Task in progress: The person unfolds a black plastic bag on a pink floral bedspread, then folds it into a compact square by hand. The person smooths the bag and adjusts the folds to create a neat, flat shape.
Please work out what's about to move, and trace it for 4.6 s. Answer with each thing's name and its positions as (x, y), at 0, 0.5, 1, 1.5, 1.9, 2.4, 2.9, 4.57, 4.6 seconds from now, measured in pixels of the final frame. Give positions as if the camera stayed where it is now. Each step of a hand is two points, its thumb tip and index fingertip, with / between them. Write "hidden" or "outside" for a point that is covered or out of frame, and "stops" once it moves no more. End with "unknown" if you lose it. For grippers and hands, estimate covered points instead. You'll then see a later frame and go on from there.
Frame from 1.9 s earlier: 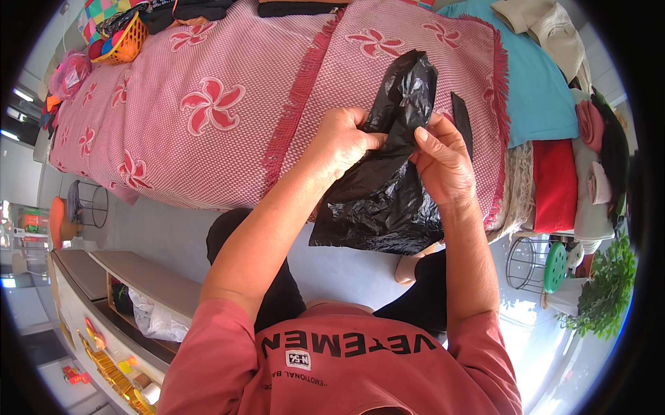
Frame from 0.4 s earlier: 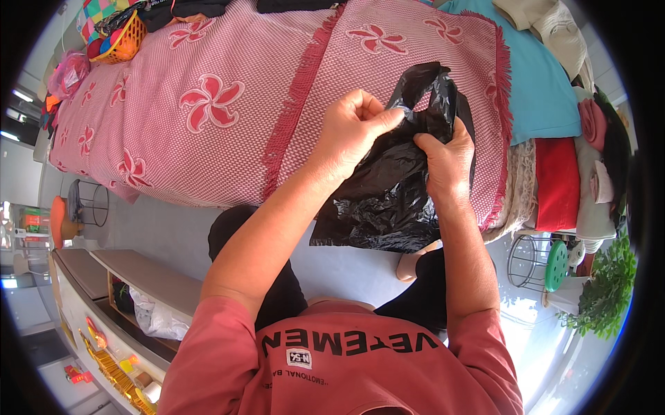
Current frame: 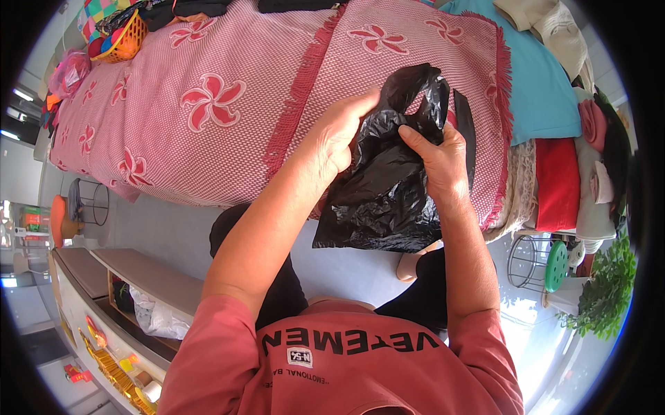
left hand: (368, 82)/(391, 100) (388, 95)/(389, 95) (388, 94)/(394, 102) (391, 126)/(395, 126) (389, 123)/(392, 120) (395, 125)/(395, 128) (385, 129)/(375, 110) (396, 112)/(383, 123) (404, 117)/(392, 133)
right hand: (401, 132)/(407, 116) (394, 139)/(395, 132) (406, 132)/(407, 126) (401, 135)/(401, 128) (400, 135)/(401, 127) (404, 129)/(405, 124) (397, 124)/(401, 121) (432, 124)/(431, 90) (429, 125)/(428, 90)

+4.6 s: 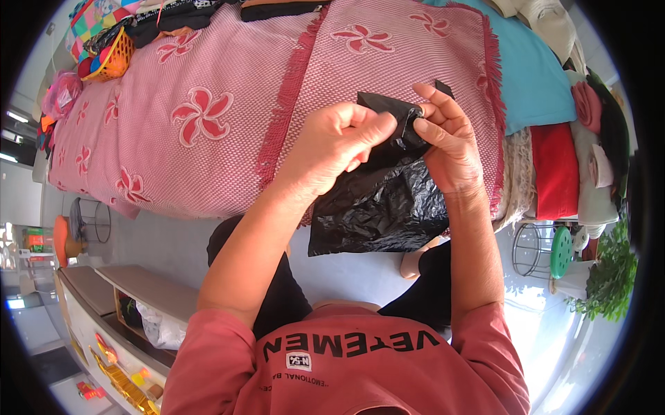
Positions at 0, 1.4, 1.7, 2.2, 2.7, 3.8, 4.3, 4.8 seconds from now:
black plastic bag: (384, 187) (385, 190) (384, 188) (388, 193) (390, 190) (403, 186) (385, 181) (377, 183)
left hand: (390, 118)/(380, 135) (360, 98)/(382, 99) (352, 94)/(373, 99) (407, 132)/(404, 124) (398, 115)/(392, 121) (386, 157)/(380, 153) (380, 158)/(336, 93) (393, 151)/(360, 127)
right hand: (418, 123)/(415, 87) (405, 127)/(398, 120) (403, 131)/(397, 127) (410, 122)/(412, 117) (420, 108)/(420, 91) (429, 95)/(427, 72) (440, 88)/(436, 70) (428, 76)/(419, 56)

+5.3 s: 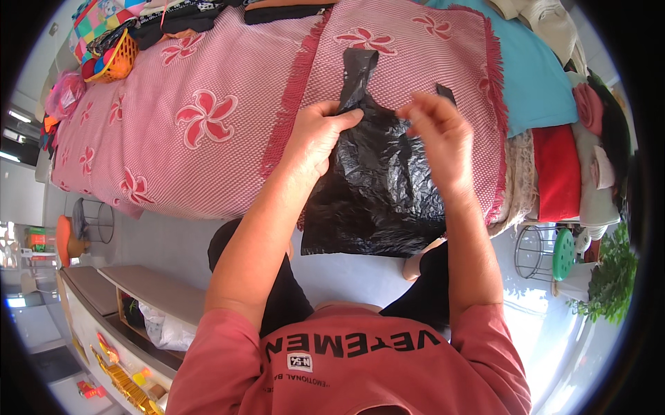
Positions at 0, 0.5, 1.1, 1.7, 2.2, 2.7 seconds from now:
black plastic bag: (376, 178) (377, 184) (377, 185) (374, 187) (390, 178) (389, 174)
left hand: (360, 110)/(362, 111) (351, 95)/(352, 105) (348, 107)/(349, 96) (368, 162)/(368, 131) (354, 133)/(367, 116) (384, 132)/(403, 107)
right hand: (411, 111)/(408, 96) (382, 167)/(382, 138) (378, 175)/(383, 143) (384, 170)/(383, 136) (320, 236)/(311, 179) (322, 236)/(309, 180)

